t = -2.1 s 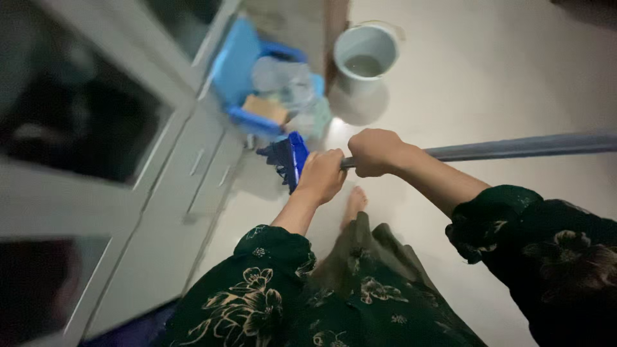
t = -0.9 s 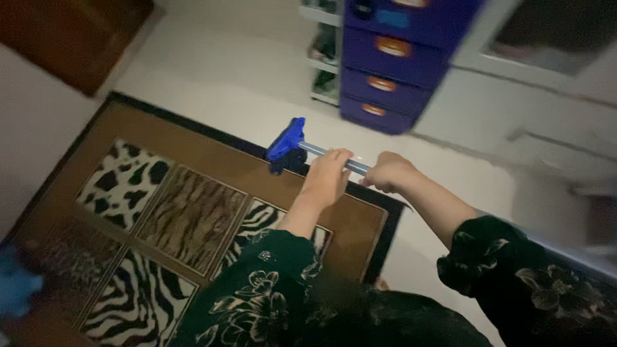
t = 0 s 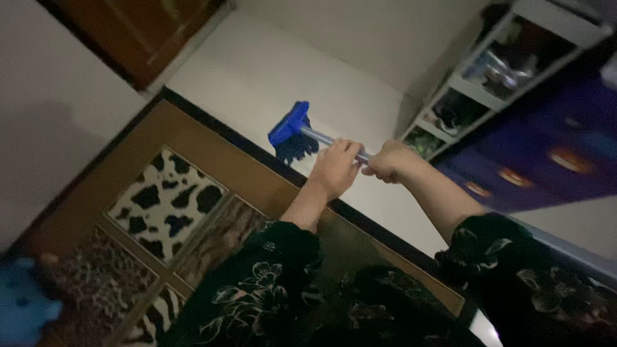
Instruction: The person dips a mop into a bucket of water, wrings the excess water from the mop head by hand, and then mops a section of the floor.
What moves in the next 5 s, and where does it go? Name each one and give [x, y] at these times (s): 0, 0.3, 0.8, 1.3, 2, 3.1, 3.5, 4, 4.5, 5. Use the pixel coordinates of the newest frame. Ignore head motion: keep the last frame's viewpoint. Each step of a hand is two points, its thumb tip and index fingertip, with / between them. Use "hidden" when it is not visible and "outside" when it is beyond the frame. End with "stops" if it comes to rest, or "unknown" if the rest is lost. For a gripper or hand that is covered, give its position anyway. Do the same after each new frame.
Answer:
blue string mop with grey handle: [301, 128] [273, 87] [222, 28] outside outside outside outside outside outside outside
left hand: [355, 164]/[360, 148] [322, 113]/[323, 105] [277, 76]/[274, 74] [231, 49]/[232, 46] [220, 38]/[234, 30] [205, 51]/[208, 52] [199, 51]/[201, 51] [192, 30]/[193, 26] [214, 53]/[214, 52] [228, 60]/[234, 56]
right hand: [360, 168]/[375, 172] [337, 124]/[344, 124] [280, 69]/[289, 73] [235, 64]/[258, 75] [221, 30]/[229, 36] [205, 36]/[208, 41] [192, 31]/[193, 32] [201, 32]/[205, 35] [209, 45]/[222, 48] [209, 24]/[226, 30]

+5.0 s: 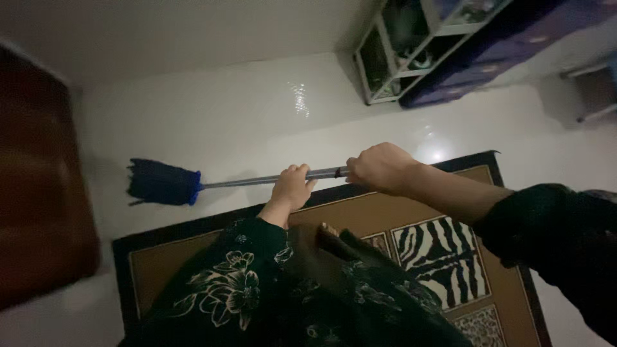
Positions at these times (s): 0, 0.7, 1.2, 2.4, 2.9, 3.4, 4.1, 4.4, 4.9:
blue string mop with grey handle: [199, 186] [128, 228] [273, 189] [225, 184] [269, 159] [80, 143] [177, 146] [164, 141] [39, 112]
left hand: [315, 182]/[306, 172] [234, 214]/[224, 214] [382, 179]/[365, 167] [321, 189]/[307, 169] [367, 174]/[355, 166] [191, 167]/[182, 159] [308, 169]/[307, 155] [296, 164]/[288, 159] [142, 163]/[135, 158]
right hand: [350, 181]/[362, 171] [269, 218]/[273, 214] [433, 177]/[446, 170] [366, 194]/[376, 191] [409, 179]/[422, 175] [202, 173]/[210, 174] [322, 170]/[344, 177] [302, 165]/[320, 165] [145, 179]/[148, 167]

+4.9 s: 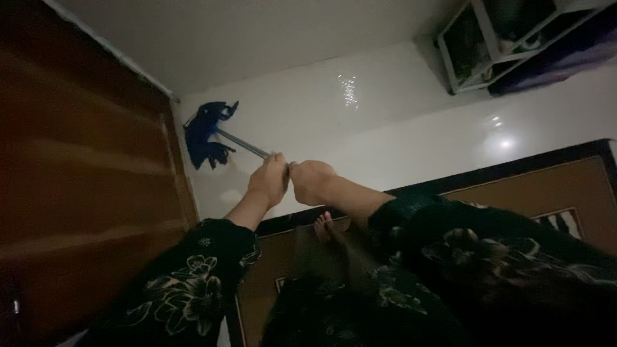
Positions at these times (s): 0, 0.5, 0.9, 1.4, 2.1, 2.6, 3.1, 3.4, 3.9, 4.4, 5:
blue string mop with grey handle: [214, 129] [287, 129] [286, 117] [186, 98] [274, 98] [252, 80] [194, 80] [218, 77] [325, 67] [260, 64] [193, 82]
left hand: [288, 169]/[280, 165] [384, 159]/[379, 149] [391, 151]/[388, 151] [253, 140]/[255, 136] [380, 137]/[383, 139] [336, 124]/[341, 120] [261, 118]/[271, 112] [285, 113]/[289, 113] [406, 124]/[404, 119] [337, 114]/[337, 108] [264, 118]/[262, 116]
right hand: [303, 186]/[299, 173] [420, 163]/[433, 171] [411, 167]/[425, 160] [270, 150]/[272, 147] [398, 141]/[415, 151] [350, 132]/[348, 123] [281, 127]/[279, 128] [309, 130]/[308, 123] [435, 135]/[454, 142] [343, 120]/[367, 127] [276, 116]/[284, 124]

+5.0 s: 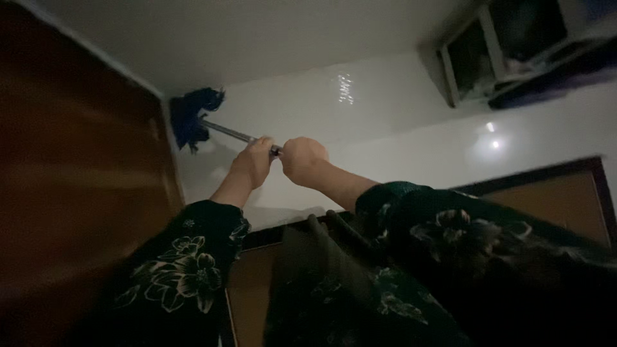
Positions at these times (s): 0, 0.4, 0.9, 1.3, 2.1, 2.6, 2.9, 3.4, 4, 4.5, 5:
blue string mop with grey handle: [200, 121] [308, 98] [491, 103] [474, 114] [432, 128] [577, 114] [547, 96] [421, 80] [560, 138] [530, 128] [414, 117]
left hand: [272, 154]/[270, 152] [379, 140]/[378, 122] [530, 171]/[530, 162] [505, 157]/[508, 152] [482, 149]/[475, 147] outside outside [473, 131]/[460, 122] outside outside [476, 161]/[459, 142]
right hand: [287, 159]/[295, 165] [409, 142]/[426, 152] [579, 183]/[585, 197] [549, 167]/[553, 175] [530, 161]/[532, 161] outside outside [503, 138]/[498, 139] outside outside [503, 168]/[506, 168]

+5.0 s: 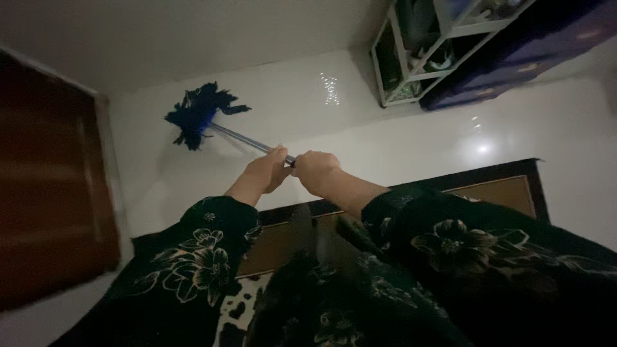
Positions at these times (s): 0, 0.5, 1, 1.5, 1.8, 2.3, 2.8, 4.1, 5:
blue string mop with grey handle: [207, 122] [318, 168] [347, 187] [220, 179] [230, 197] [378, 220] [379, 225] [407, 254] [267, 245]
left hand: [292, 168]/[283, 149] [435, 188]/[426, 179] [475, 192]/[459, 183] [316, 204]/[310, 199] [323, 211]/[316, 205] [478, 228]/[476, 221] [479, 243]/[471, 236] [525, 264]/[521, 255] [338, 242]/[337, 242]
right hand: [298, 176]/[309, 176] [480, 199]/[484, 189] [521, 205]/[530, 192] [335, 213]/[345, 204] [358, 219]/[354, 207] [561, 259]/[571, 258] [549, 271]/[551, 263] outside/[616, 291] [394, 271]/[392, 260]

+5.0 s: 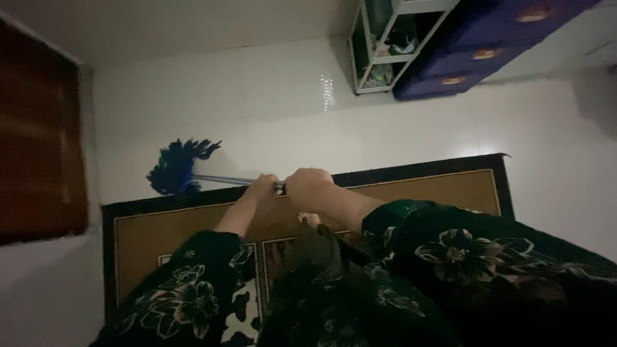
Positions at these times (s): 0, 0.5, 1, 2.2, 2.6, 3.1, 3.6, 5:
blue string mop with grey handle: [190, 176] [314, 180] [404, 189] [424, 165] [454, 170] [349, 162] [439, 151] [326, 72]
left hand: [274, 192]/[273, 193] [418, 205]/[415, 196] [516, 221]/[506, 211] [508, 185]/[503, 179] [543, 168]/[536, 160] [403, 182]/[396, 181] [509, 175]/[505, 167] [387, 128]/[392, 114]
right hand: [305, 203]/[306, 195] [482, 222]/[478, 217] [579, 239]/[580, 240] [588, 195]/[598, 193] outside [446, 193]/[449, 193] [606, 183]/[611, 185] [443, 115]/[451, 123]

